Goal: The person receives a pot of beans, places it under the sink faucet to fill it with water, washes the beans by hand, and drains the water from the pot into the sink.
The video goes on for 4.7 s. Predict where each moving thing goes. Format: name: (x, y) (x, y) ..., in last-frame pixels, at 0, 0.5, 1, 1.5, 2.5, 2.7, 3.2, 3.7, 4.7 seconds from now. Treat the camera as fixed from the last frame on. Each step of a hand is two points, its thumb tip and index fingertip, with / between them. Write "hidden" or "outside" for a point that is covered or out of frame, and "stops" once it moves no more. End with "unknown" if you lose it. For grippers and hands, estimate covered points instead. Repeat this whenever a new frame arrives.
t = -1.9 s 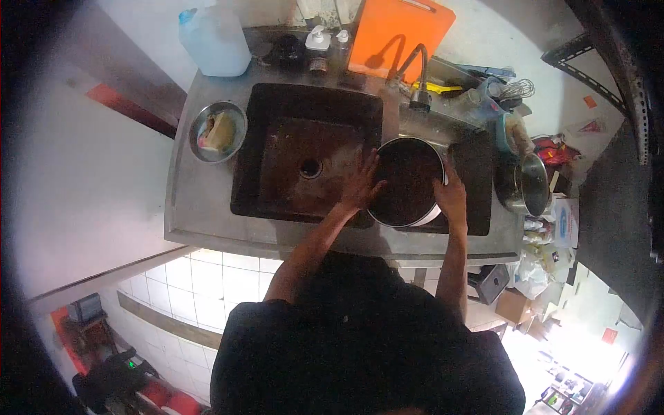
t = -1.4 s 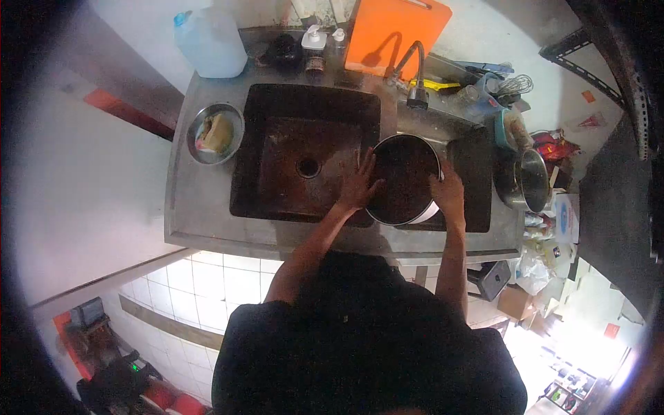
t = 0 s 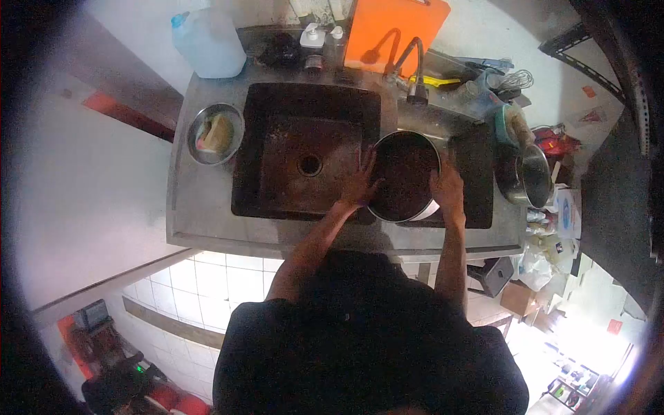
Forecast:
metal pot of beans: (403, 176) (420, 196) (411, 194) (422, 197) (411, 195) (407, 194) (402, 193) (399, 192) (395, 192)
left hand: (382, 181)/(374, 152) (396, 198)/(385, 166) (388, 201)/(379, 170) (399, 205)/(393, 177) unknown
right hand: (434, 170)/(440, 154) (455, 196)/(454, 185) (447, 191)/(450, 173) (451, 195)/(458, 177) (441, 197)/(446, 174) (438, 193)/(445, 170) (431, 189)/(437, 166) (427, 189)/(432, 164) (421, 182)/(426, 158)

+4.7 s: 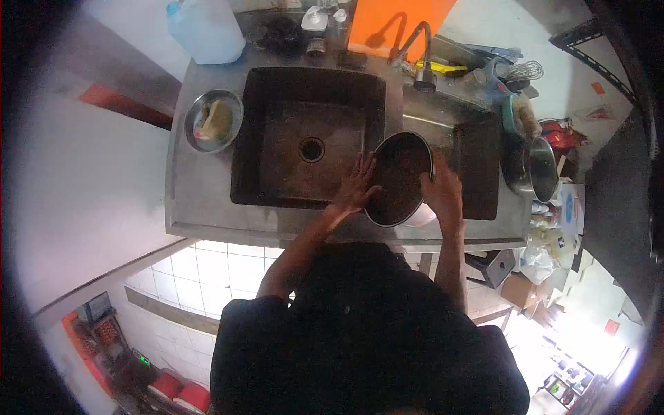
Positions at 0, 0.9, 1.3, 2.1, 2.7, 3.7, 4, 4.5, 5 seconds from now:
metal pot of beans: (399, 182) (401, 181) (401, 181) (400, 180) (424, 183) (413, 178) (408, 176) (405, 176) (403, 175)
right hand: (427, 173)/(433, 148) (426, 172)/(433, 149) (427, 173)/(433, 150) (426, 171)/(434, 148) (459, 180)/(461, 162) (445, 169)/(450, 152) (436, 164)/(441, 148) (434, 162)/(439, 143) (427, 160)/(433, 141)

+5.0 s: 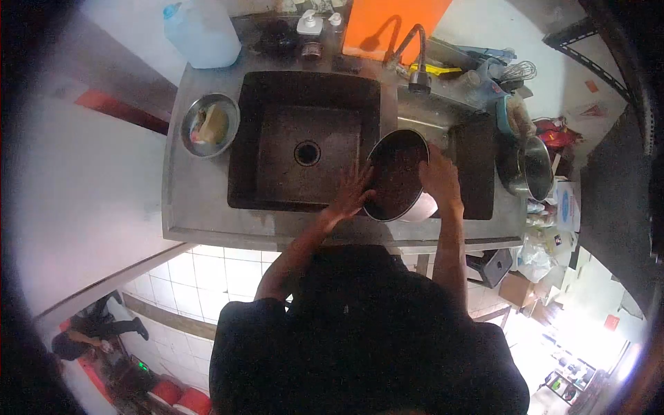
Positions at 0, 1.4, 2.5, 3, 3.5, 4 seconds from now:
right hand: (422, 162)/(428, 143) (422, 160)/(426, 141) (417, 156)/(420, 139) stops

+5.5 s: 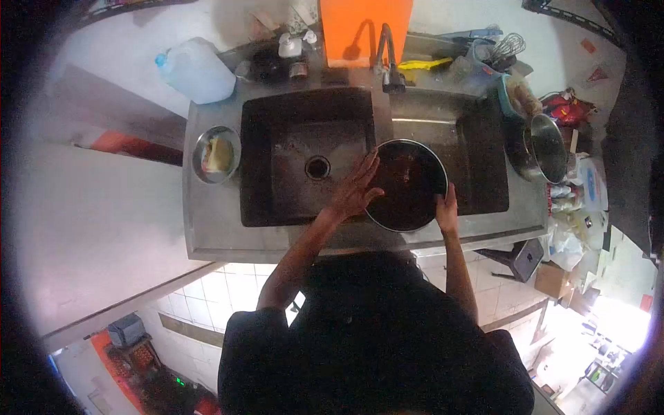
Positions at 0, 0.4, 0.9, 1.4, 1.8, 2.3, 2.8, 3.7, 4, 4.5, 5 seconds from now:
right hand: (438, 195)/(444, 180) (432, 160)/(447, 144) (389, 71)/(390, 64) (387, 75)/(386, 68) (408, 113)/(400, 107) (444, 165)/(444, 146) (445, 174)/(449, 157) (435, 175)/(438, 156) (434, 178)/(437, 159) (433, 173)/(436, 154) (432, 171)/(435, 153)

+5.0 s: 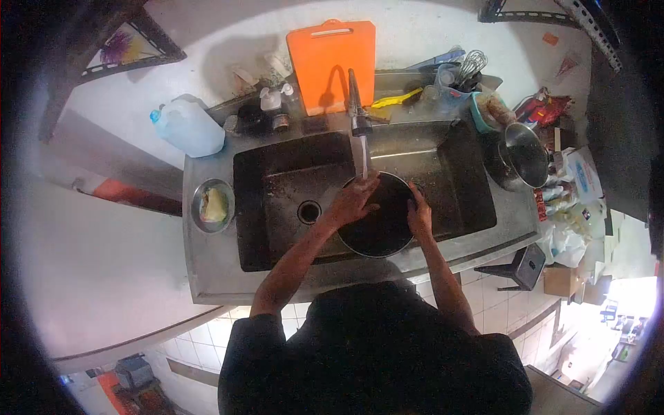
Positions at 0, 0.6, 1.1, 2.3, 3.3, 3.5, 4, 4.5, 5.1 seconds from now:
metal pot of beans: (377, 215) (374, 215) (376, 215) (378, 213) (377, 207) (377, 208) (377, 210) (371, 208) (371, 203)
left hand: (378, 208)/(377, 181) (371, 207)/(367, 181) (356, 215)/(355, 187) (343, 209)/(338, 202) (338, 191)/(333, 193) (339, 191)/(336, 193) (339, 195)/(337, 189) (331, 199)/(327, 192) (333, 203)/(330, 197)
right hand: (411, 201)/(411, 184) (406, 199)/(407, 182) (408, 199)/(407, 183) (392, 183)/(396, 172) (364, 218)/(363, 208) (362, 192)/(367, 185) (362, 213)/(364, 206) (344, 210)/(343, 198) (371, 201)/(365, 190)

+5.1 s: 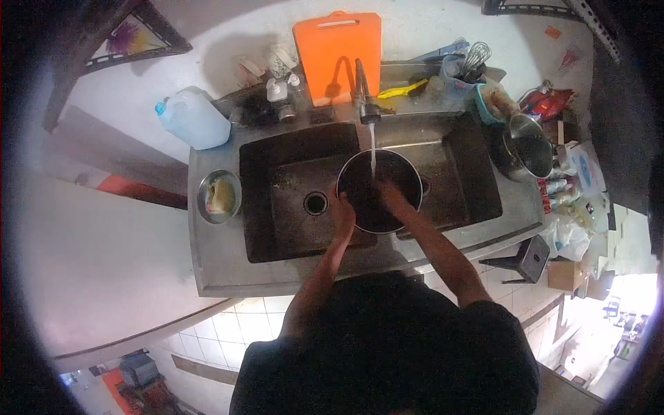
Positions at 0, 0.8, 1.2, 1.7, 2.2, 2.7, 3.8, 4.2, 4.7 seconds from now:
left hand: (342, 192)/(339, 185) (347, 185)/(346, 197) stops
right hand: (379, 190)/(373, 179) (371, 221)/(371, 216) (382, 203)/(385, 191) (368, 200)/(368, 181) (370, 200)/(368, 195) (382, 207)/(375, 194) (375, 198)/(365, 184) (364, 205)/(356, 194) (388, 213)/(375, 200)

